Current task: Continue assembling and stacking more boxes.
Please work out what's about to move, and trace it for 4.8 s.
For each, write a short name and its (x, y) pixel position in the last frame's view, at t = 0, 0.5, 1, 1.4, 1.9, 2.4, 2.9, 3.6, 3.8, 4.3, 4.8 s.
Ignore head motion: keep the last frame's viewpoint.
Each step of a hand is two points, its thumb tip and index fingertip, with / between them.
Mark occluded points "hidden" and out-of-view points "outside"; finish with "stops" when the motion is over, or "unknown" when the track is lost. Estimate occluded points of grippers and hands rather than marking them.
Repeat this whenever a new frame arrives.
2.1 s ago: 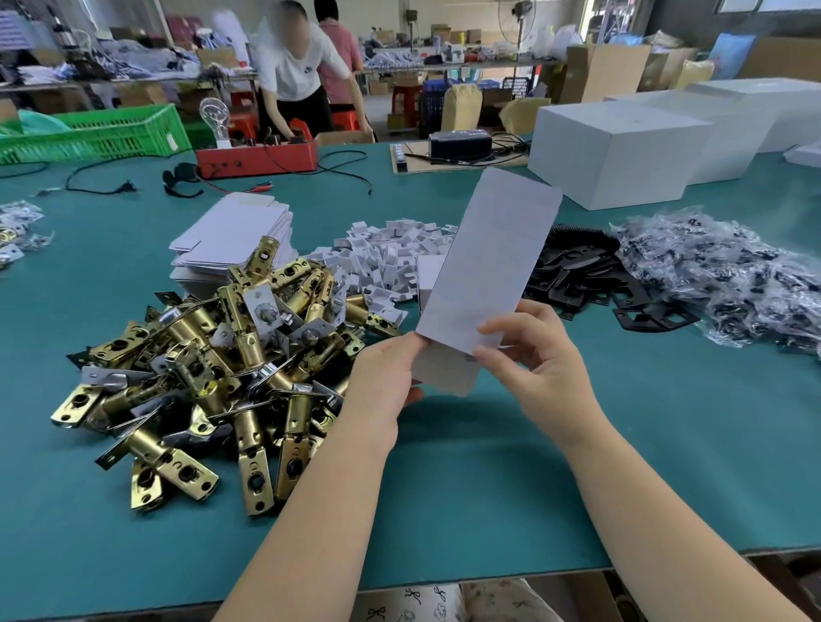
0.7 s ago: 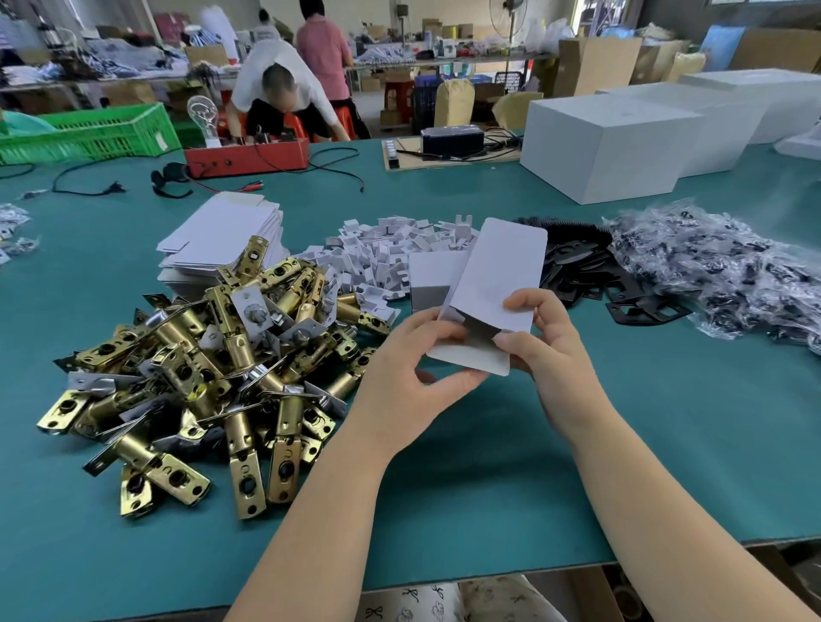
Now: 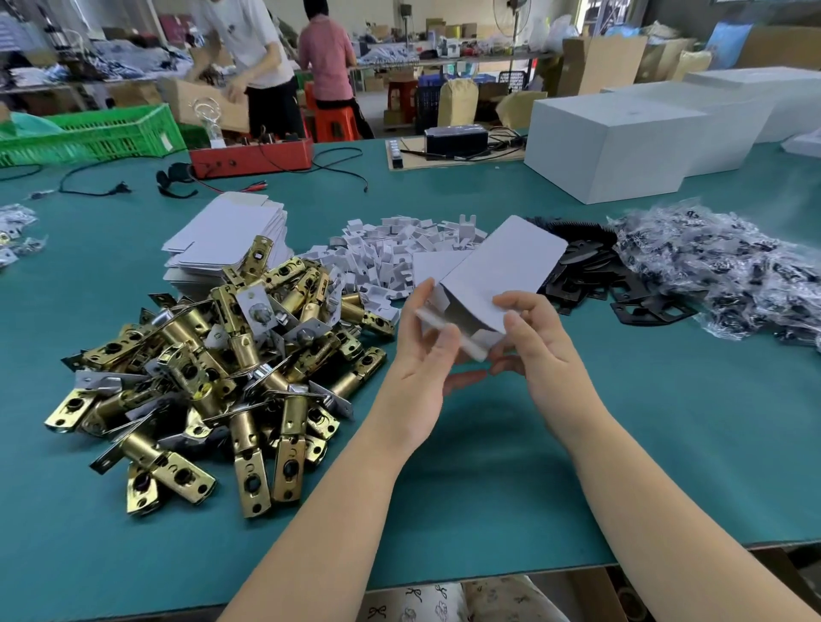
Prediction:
small white cardboard box: (494, 285) (489, 326) (479, 418) (496, 431) (500, 439) (486, 376) (479, 327) (488, 324) (485, 323) (482, 321) (491, 321)
left hand: (458, 319)/(437, 277) (424, 332)/(414, 307) (416, 339)/(432, 320) (435, 340)/(462, 315) (460, 356)/(476, 344) (414, 335)/(417, 307) (405, 313)/(397, 302) (402, 299)/(405, 273) (400, 294)/(406, 266) (414, 308)/(397, 265) (422, 308)/(404, 268)
right hand: (496, 318)/(491, 303) (629, 293)/(636, 281) (461, 365)/(457, 320) (466, 344)/(466, 358) (456, 359)/(475, 326) (480, 335)/(453, 333) (541, 311)/(521, 309) (519, 326)/(498, 312) (514, 326)/(497, 313) (511, 323)/(497, 304) (514, 319)/(506, 301)

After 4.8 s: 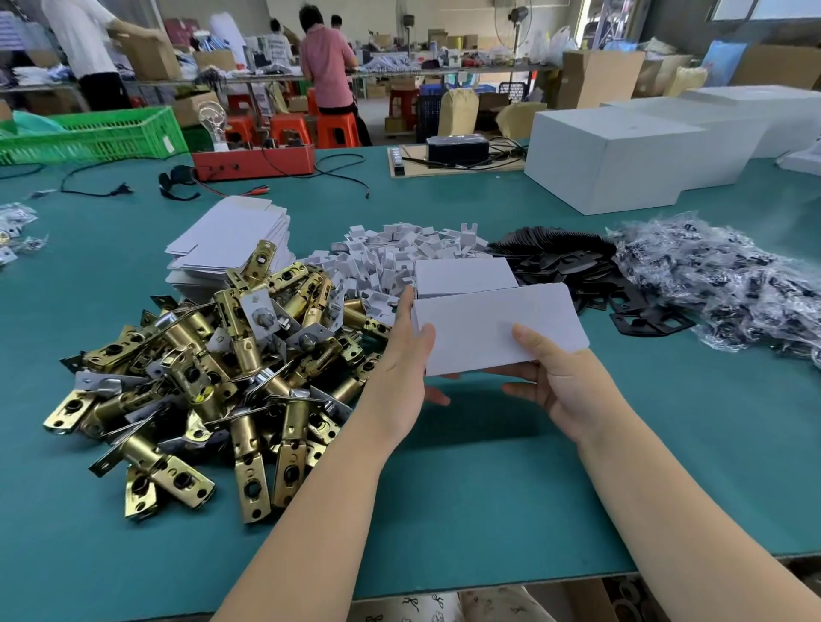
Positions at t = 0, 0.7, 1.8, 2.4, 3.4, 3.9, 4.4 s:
small white cardboard box: (494, 330) (498, 334) (478, 341) (478, 331) (451, 355) (450, 356) (470, 374)
left hand: (426, 315)/(408, 275) (429, 350)/(431, 282) (431, 350)/(460, 379) (433, 326)/(440, 327) (402, 319)/(429, 340) (434, 323)/(429, 284) (432, 325)/(458, 315)
right hand: (517, 328)/(508, 310) (517, 329)/(512, 327) (470, 377)/(508, 285) (467, 359)/(481, 326) (446, 381)/(478, 289) (468, 353)/(494, 320) (494, 348)/(518, 339)

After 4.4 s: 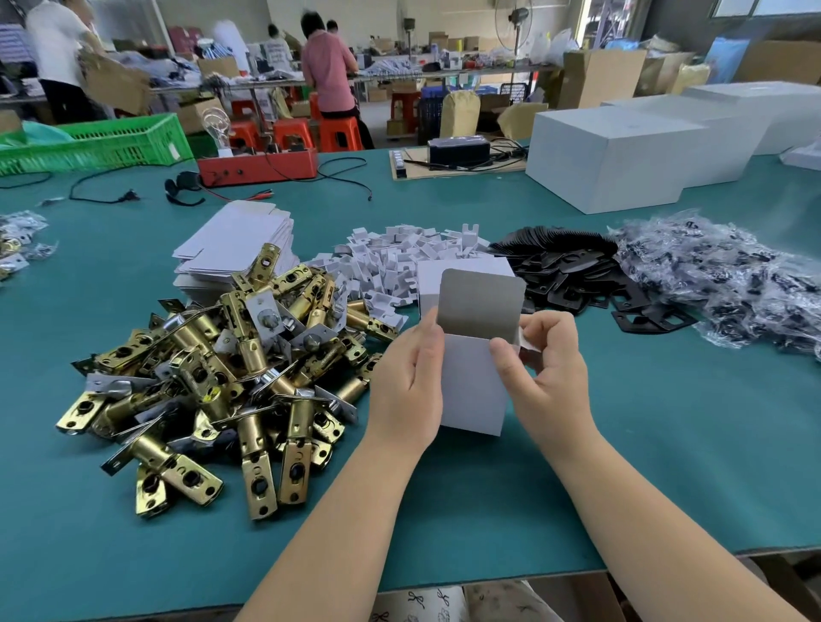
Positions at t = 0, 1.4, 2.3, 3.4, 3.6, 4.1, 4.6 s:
small white cardboard box: (472, 372) (470, 382) (458, 368) stops
brass door latch: (244, 333) (244, 333) (244, 333) (267, 303) (338, 254) (466, 283) (458, 286)
left hand: (434, 324)/(460, 314) (455, 332)/(460, 335) (415, 311)/(421, 287) (254, 259)/(266, 232) (321, 198)/(326, 142) (449, 243)/(471, 213) (448, 254)/(469, 218)
right hand: (495, 346)/(519, 337) (480, 343)/(480, 320) (458, 360)/(466, 321) (457, 355)/(470, 321) (452, 357)/(473, 316) (457, 352)/(482, 308) (459, 351)/(478, 313)

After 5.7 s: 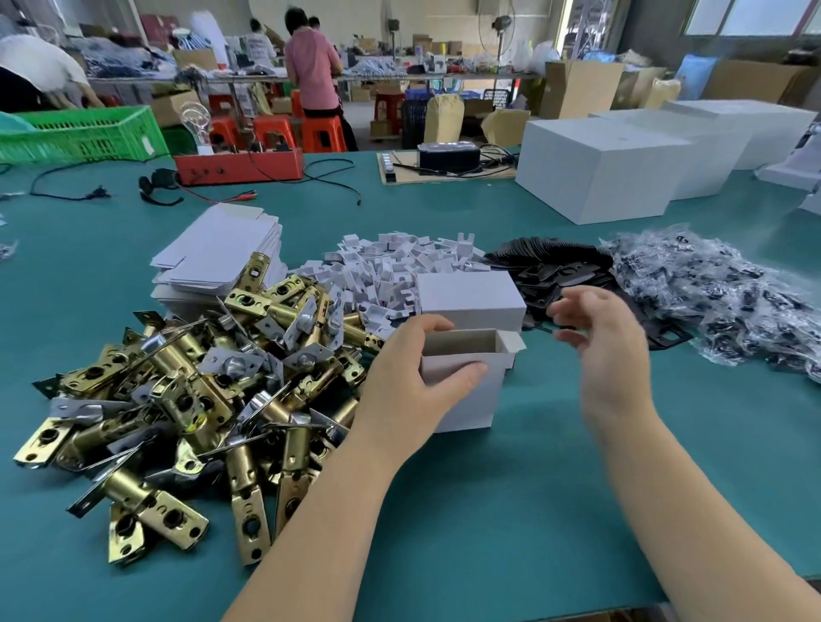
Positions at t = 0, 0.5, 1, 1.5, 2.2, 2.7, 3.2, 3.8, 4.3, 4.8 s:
small white plastic insert: hidden hidden hidden hidden (473, 256) (532, 237) (489, 329) hidden hidden hidden
black strike plate: hidden hidden hidden hidden hidden hidden hidden hidden (534, 325) (571, 309)
left hand: (487, 363)/(465, 330) (481, 367)/(460, 330) (480, 365)/(458, 327) (482, 365)/(460, 327) (482, 364)/(458, 326) (478, 352)/(461, 319) (453, 339)/(459, 316) stops
right hand: (581, 300)/(563, 291) (490, 291)/(484, 260) (489, 302)/(482, 294) (485, 291)/(474, 285) (473, 260)/(472, 249) (542, 231)/(530, 216) (492, 322)/(467, 306) (563, 318)/(554, 302) (523, 333)/(521, 311) (588, 312)/(577, 288)

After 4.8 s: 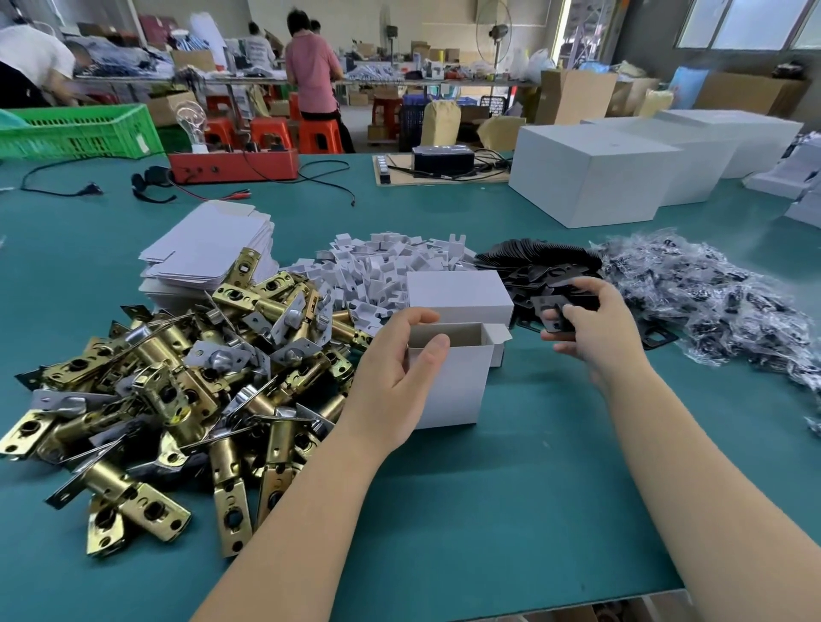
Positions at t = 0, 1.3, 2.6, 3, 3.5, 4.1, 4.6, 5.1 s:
small white cardboard box: (448, 376) (448, 381) (447, 378) (448, 379) (450, 377) (483, 391) stops
black strike plate: (559, 309) (455, 332) hidden hidden hidden hidden hidden hidden
small clear bag of screws: hidden hidden hidden hidden hidden (670, 346) (633, 356) (588, 316)
left hand: (443, 337)/(445, 314) (406, 317)/(442, 312) (410, 313)/(442, 316) (411, 311)/(443, 317) (417, 319)/(439, 314) (446, 339)/(466, 333) stops
right hand: (576, 312)/(565, 289) (463, 309)/(445, 314) (459, 329)/(438, 333) (454, 324)/(469, 350) (638, 322)/(639, 304) (669, 346)/(671, 347) (630, 360)/(649, 360) (587, 320)/(576, 290)

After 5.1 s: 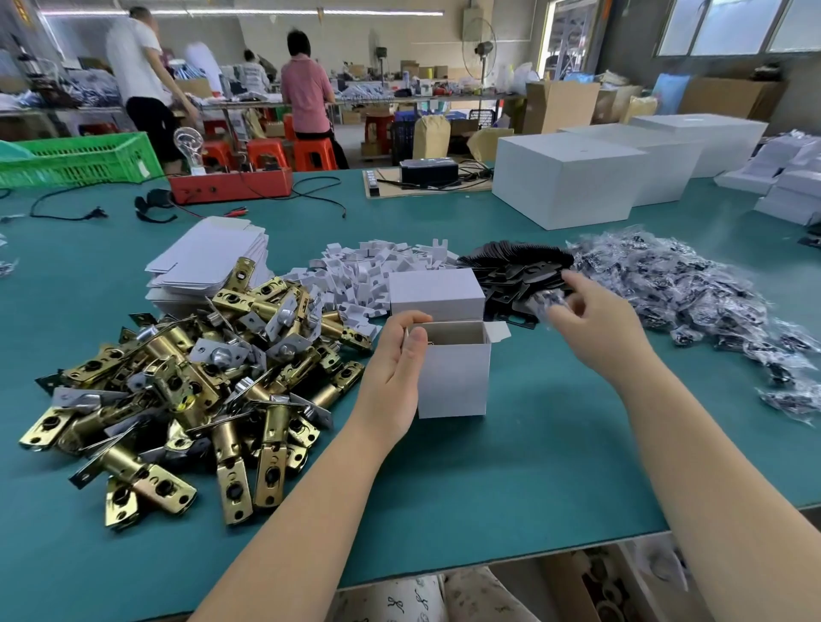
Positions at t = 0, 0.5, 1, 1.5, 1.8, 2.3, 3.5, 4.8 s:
small clear bag of screws: (552, 304) (445, 327) (454, 338) hidden hidden hidden hidden hidden
left hand: (419, 329)/(437, 321) (423, 329)/(439, 324) (424, 328)/(442, 320) (414, 330)/(430, 307) (396, 340)/(427, 319) (429, 322)/(423, 295) (442, 318)/(450, 308) (441, 346)/(433, 324)
right hand: (550, 308)/(541, 282) (446, 314)/(462, 313) (467, 326)/(461, 335) (480, 300)/(449, 319) (519, 343)/(502, 350) (477, 324)/(468, 301) (468, 314)/(465, 312) (446, 349)/(446, 324)

